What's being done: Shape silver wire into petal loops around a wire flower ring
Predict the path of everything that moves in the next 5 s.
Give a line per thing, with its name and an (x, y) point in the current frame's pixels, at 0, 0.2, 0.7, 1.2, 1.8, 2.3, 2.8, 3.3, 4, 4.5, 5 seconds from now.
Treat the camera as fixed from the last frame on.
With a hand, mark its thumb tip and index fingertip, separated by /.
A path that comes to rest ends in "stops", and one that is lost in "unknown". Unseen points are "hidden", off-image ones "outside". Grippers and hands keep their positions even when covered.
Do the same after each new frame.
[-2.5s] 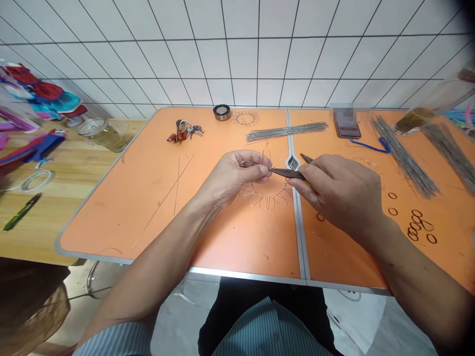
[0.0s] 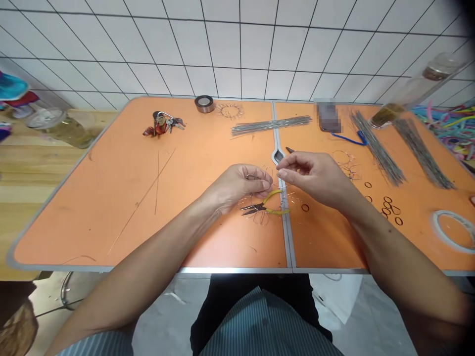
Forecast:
silver wire flower ring: (266, 198) (269, 199) (271, 198) (271, 201) (271, 202) (273, 203) (274, 205) (274, 204) stops

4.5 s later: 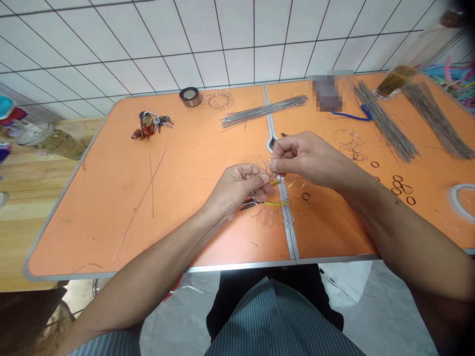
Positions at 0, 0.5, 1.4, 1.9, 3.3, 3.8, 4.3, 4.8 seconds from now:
silver wire flower ring: (275, 196) (273, 194) (270, 193) (269, 189) (262, 192) (263, 193) (264, 194) (264, 190)
left hand: (273, 178)/(267, 182) (271, 176)/(267, 182) (273, 179)/(267, 183) (269, 176)/(265, 177) (264, 177)/(262, 180) (261, 178)/(260, 181) (261, 177)/(256, 182) (267, 171)/(258, 178)
right hand: (267, 170)/(279, 172) (265, 170)/(279, 168) (269, 166)/(276, 167) (263, 161)/(273, 167) (259, 168)/(273, 170) (258, 168)/(269, 167) (257, 162)/(266, 162) (257, 161)/(265, 158)

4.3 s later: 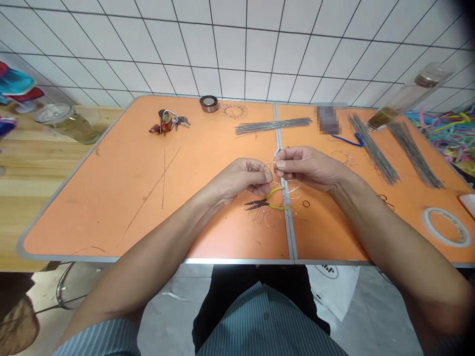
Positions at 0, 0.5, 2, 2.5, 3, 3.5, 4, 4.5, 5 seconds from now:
silver wire flower ring: (274, 195) (275, 191) (273, 186) (271, 183) (264, 182) (260, 179) stops
left hand: (273, 180)/(268, 184) (280, 175)/(270, 181) (280, 170)/(265, 177) (275, 171)/(265, 170) (274, 170)/(263, 163) (265, 162)/(256, 156) (264, 158)/(260, 158) stops
right hand: (274, 166)/(277, 168) (275, 165)/(277, 165) (267, 165)/(274, 162) (266, 163)/(273, 161) (264, 169)/(269, 165) (265, 155)/(271, 154) (264, 169)/(265, 166) (263, 169)/(264, 168) (262, 169)/(263, 169)

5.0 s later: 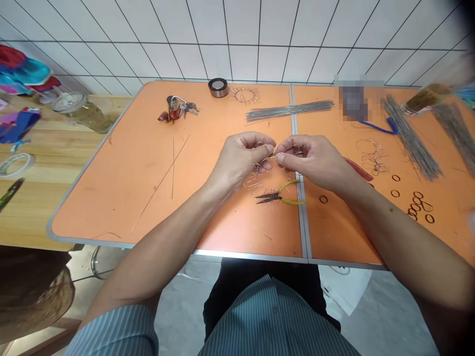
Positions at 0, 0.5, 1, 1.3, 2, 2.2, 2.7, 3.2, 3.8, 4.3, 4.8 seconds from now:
silver wire flower ring: (272, 173) (273, 172) (272, 173) (271, 173) (272, 169) (275, 168) (277, 167) (276, 165) (274, 163) (273, 163) (275, 159)
left hand: (278, 148)/(274, 148) (281, 151)/(275, 152) (277, 146)/(272, 147) (276, 143)/(269, 143) (285, 138)/(268, 139) (284, 139)/(267, 139) (285, 141)/(269, 141) (280, 142)/(274, 143) (279, 138)/(272, 141) (278, 135)/(271, 140) (273, 129)/(263, 135)
right hand: (276, 160)/(277, 160) (281, 165)/(280, 166) (280, 162)/(277, 161) (280, 159)/(276, 160) (281, 159)/(280, 159) (282, 159)/(279, 159) (278, 157)/(279, 161) (283, 156)/(279, 159) (282, 155)/(281, 159) (280, 152)/(280, 144) (324, 164)/(319, 167)

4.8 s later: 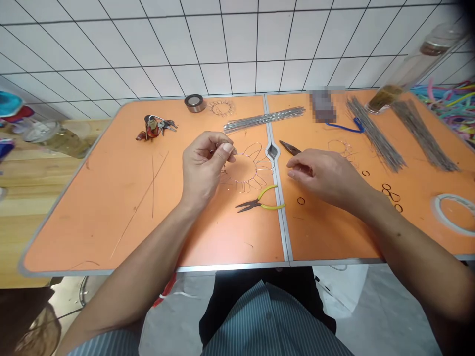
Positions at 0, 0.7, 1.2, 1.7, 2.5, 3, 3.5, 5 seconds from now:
silver wire flower ring: (243, 169) (241, 164) (240, 162) (233, 155) (237, 161) (236, 161) (235, 168) (237, 168)
yellow-handled needle-nose pliers: (258, 203) (257, 202) (259, 205) (287, 188) (268, 152) (261, 143) (255, 144) (255, 149)
left hand: (236, 143)/(230, 147) (228, 138)/(223, 142) (225, 136)/(220, 140) (212, 126)/(206, 132) (217, 130)/(210, 132) (226, 135)/(223, 140) (232, 139)/(231, 146) (233, 138)/(231, 147)
right hand: (295, 168)/(292, 170) (263, 205)/(261, 192) (265, 205)/(267, 207) (282, 191)/(293, 192) (269, 152)/(270, 153) (269, 143)/(284, 141) (266, 144)/(285, 150) (265, 146)/(288, 156)

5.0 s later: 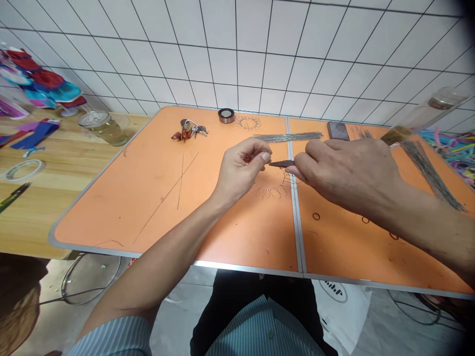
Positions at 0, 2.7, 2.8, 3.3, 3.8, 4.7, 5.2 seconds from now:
left hand: (276, 152)/(270, 159) (272, 146)/(265, 152) (272, 146)/(265, 152) (272, 146)/(264, 152) (272, 145)/(264, 150) (274, 150)/(266, 153) (273, 149)/(266, 154)
right hand: (299, 162)/(316, 173) (307, 155)/(310, 174) (305, 157)/(313, 173) (299, 157)/(310, 172) (306, 158)/(314, 175) (310, 155)/(314, 170) (299, 160)/(315, 171)

